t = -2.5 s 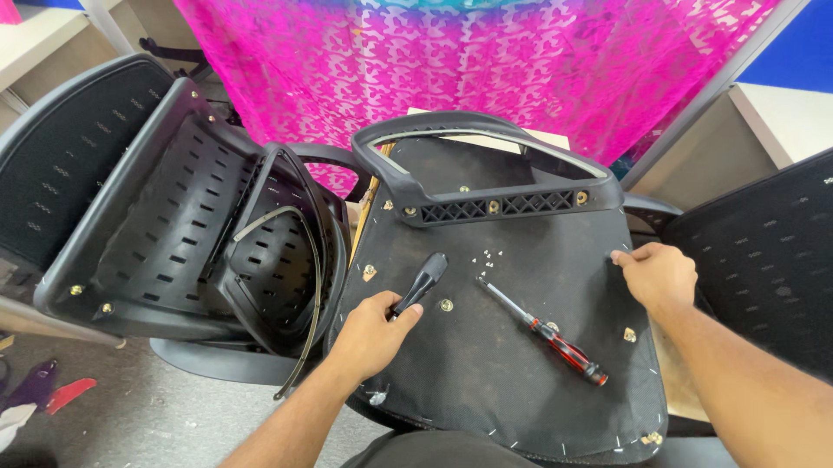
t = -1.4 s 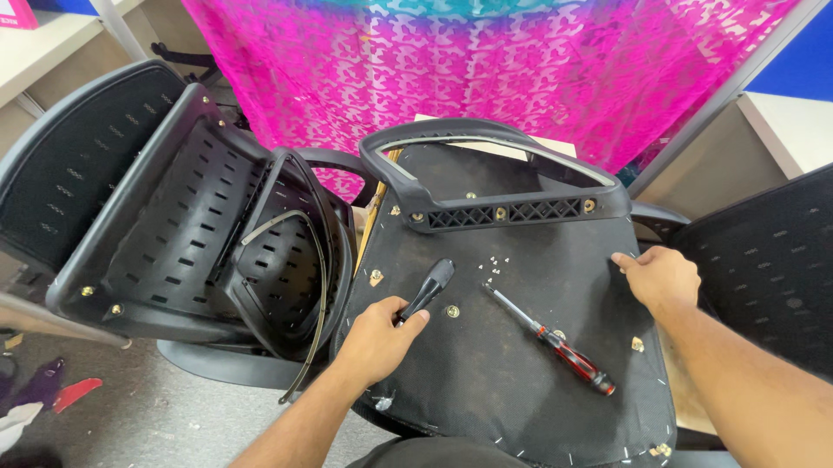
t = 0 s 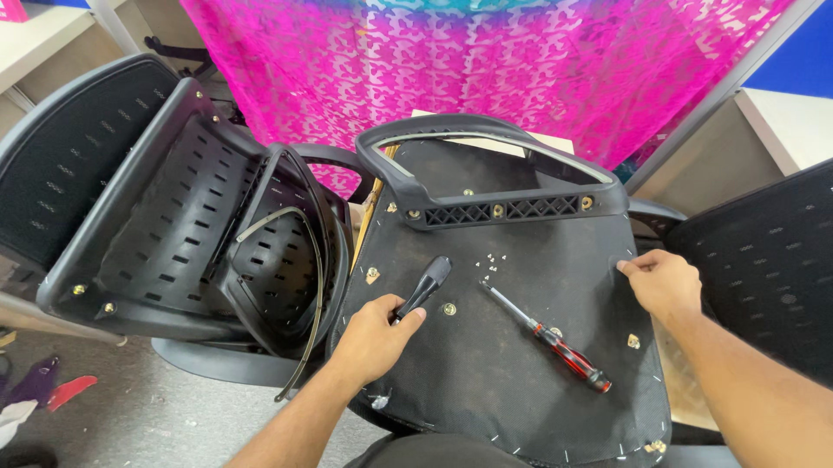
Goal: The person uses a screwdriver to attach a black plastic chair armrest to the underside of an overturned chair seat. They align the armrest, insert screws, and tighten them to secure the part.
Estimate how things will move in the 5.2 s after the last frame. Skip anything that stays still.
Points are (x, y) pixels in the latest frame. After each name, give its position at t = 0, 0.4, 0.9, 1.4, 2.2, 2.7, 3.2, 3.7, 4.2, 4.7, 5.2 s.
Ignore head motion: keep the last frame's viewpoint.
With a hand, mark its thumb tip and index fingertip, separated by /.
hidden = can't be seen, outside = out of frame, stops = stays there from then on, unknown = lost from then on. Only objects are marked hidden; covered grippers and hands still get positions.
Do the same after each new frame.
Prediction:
black plastic loop armrest: (495, 207) (495, 207) (495, 207) (495, 207) (476, 214) (450, 209) (583, 149) (509, 217) (501, 224) (501, 224) (500, 232)
red and black screwdriver: (548, 338) (548, 338) (548, 338) (560, 347) (657, 339) (709, 329) (780, 331) (696, 326) (663, 330) (673, 346) (731, 378)
black-handled screwdriver: (406, 307) (404, 307) (416, 298) (425, 315) (417, 308) (417, 308) (417, 308) (417, 308) (414, 282) (404, 267) (405, 273)
left hand: (421, 314)/(409, 320) (419, 314)/(408, 318) (422, 310)/(409, 293) (424, 322)/(412, 284) (399, 161)/(374, 172) (359, 115)/(347, 123) (518, 172)/(516, 143) (462, 340)/(497, 334) (411, 298)/(407, 261) (408, 285)/(397, 244) (458, 363)/(419, 328)
right hand: (620, 265)/(633, 268) (621, 265)/(633, 268) (609, 280)/(622, 276) (558, 368)/(571, 338) (653, 345)/(637, 343) (684, 337)/(673, 336) (762, 311)/(724, 318) (628, 351)/(659, 336) (618, 357)/(645, 331) (643, 377)/(639, 331) (699, 353)/(724, 312)

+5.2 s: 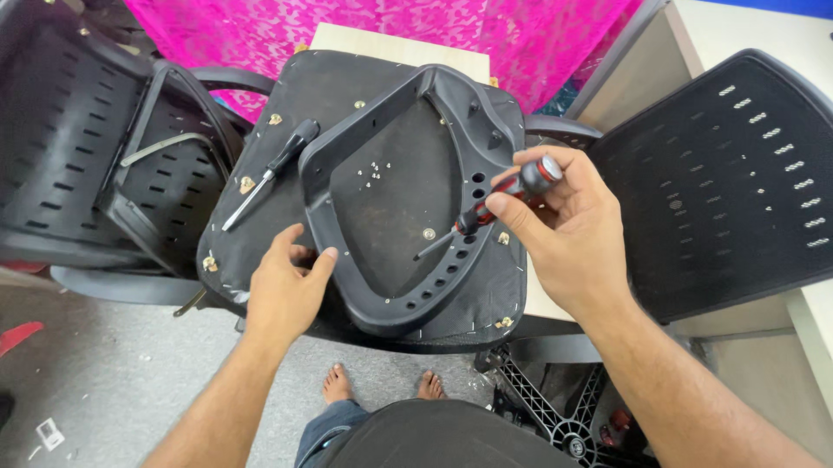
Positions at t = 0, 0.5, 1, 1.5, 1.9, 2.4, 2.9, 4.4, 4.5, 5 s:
red and black screwdriver: (488, 208) (399, 194) (388, 187) (375, 182) (370, 178) (375, 177) (372, 177) (358, 183) stops
left hand: (329, 253)/(295, 226) (356, 261)/(348, 256) (347, 247)/(348, 248) (339, 240)/(344, 246) (339, 239)/(344, 246) (339, 240)/(346, 247) (339, 241)/(346, 248) stops
right hand: (496, 205)/(518, 167) (404, 182)/(421, 138) (388, 170)/(404, 129) (371, 162)/(391, 126) (365, 156)/(385, 120) (372, 153)/(391, 121) (369, 155)/(387, 116) (347, 163)/(354, 109) (357, 157)/(355, 99) (350, 159)/(361, 108)

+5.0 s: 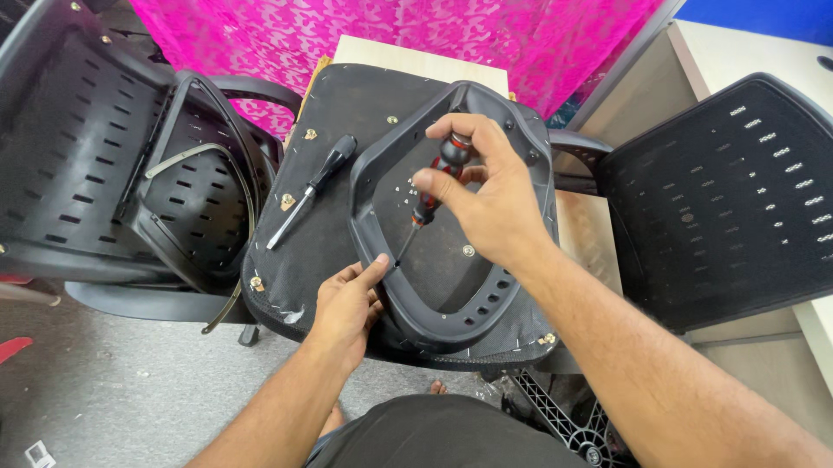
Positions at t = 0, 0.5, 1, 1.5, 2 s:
right hand: (419, 181)/(433, 131) (431, 184)/(429, 133) (437, 179)/(432, 120) (420, 193)/(423, 129) (438, 179)/(446, 111)

